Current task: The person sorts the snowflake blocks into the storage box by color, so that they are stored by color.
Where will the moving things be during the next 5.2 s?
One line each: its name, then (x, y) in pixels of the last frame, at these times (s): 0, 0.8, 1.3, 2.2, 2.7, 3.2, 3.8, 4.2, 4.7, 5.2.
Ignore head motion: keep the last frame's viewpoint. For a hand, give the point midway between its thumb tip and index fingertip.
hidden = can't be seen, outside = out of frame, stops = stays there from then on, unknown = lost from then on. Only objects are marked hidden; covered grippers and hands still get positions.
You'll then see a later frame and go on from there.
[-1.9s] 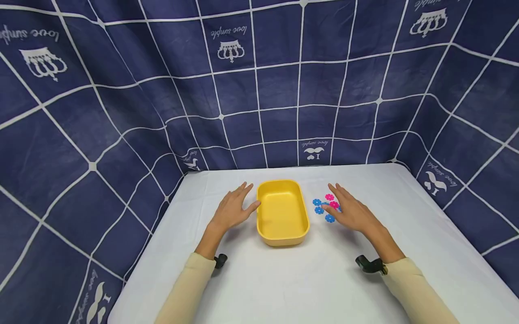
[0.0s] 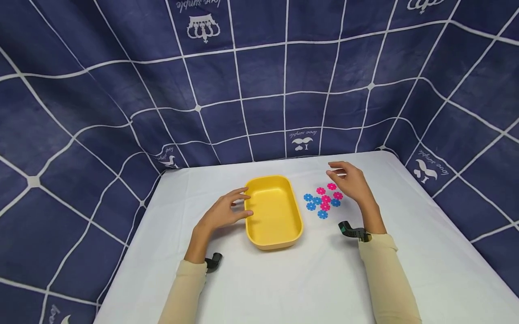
pink snowflake block: (332, 186) (331, 186) (332, 186) (335, 174) (340, 165) (340, 163) (320, 166) (301, 167) (275, 171) (266, 174)
right hand: (328, 168) (332, 186) (333, 188) (336, 177) (341, 167) (341, 166) (321, 169) (302, 170) (274, 173) (266, 176)

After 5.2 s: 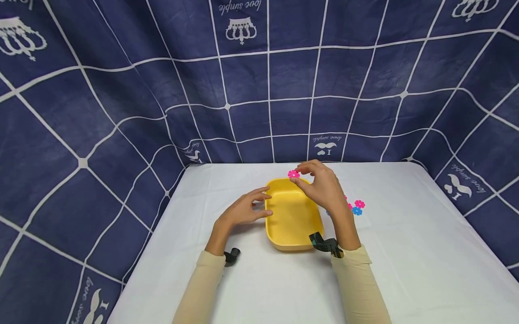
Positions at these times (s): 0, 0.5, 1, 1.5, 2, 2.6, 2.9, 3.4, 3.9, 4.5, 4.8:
pink snowflake block: (294, 175) (286, 182) (281, 198) (279, 208) (278, 210) (279, 209) (281, 219) (278, 227) (278, 231) stops
right hand: (292, 177) (284, 183) (279, 200) (277, 212) (274, 214) (275, 212) (278, 222) (275, 232) stops

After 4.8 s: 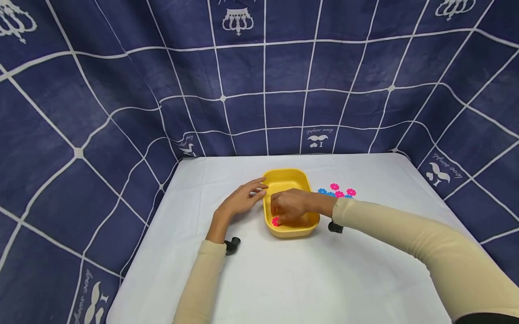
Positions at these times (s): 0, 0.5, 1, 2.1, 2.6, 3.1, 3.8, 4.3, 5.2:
right hand: (273, 221) (274, 206) (274, 196) (284, 186) (286, 186) (312, 172) (337, 166) (351, 163) (342, 176)

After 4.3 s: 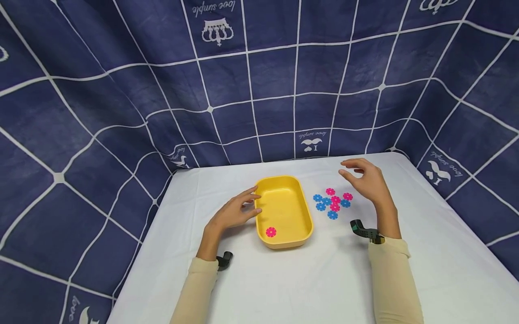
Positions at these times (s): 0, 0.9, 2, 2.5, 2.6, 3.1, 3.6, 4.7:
pink snowflake block: (330, 192) (330, 192) (331, 191) (330, 191) (330, 192) (333, 185) (338, 174) (321, 173)
right hand: (341, 168) (335, 180) (332, 193) (331, 193) (331, 193) (334, 187) (340, 175) (322, 175)

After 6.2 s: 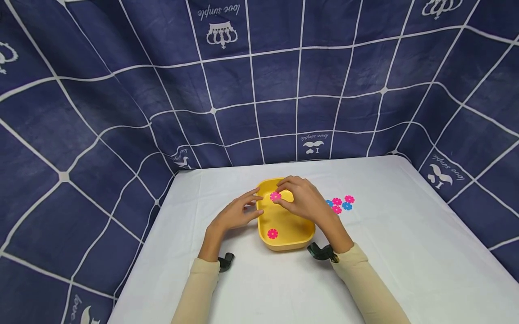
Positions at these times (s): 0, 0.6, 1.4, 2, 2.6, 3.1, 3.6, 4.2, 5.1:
pink snowflake block: (276, 196) (274, 194) (266, 191) (268, 209) (267, 215) (263, 218) (266, 219) (269, 221) (271, 222)
right hand: (274, 198) (271, 196) (264, 193) (266, 211) (264, 219) (260, 220) (263, 223) (266, 223) (267, 221)

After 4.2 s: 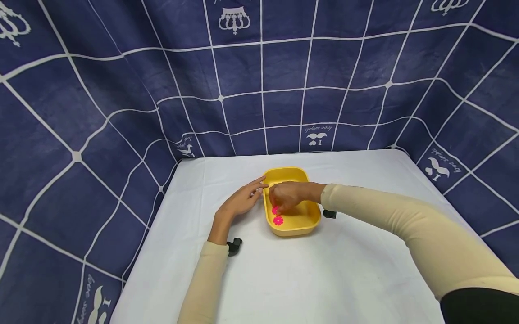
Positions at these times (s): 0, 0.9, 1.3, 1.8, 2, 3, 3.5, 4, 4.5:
right hand: (273, 212) (275, 209) (272, 195) (270, 191) (273, 188) (291, 181) (307, 174) (335, 166) (355, 162)

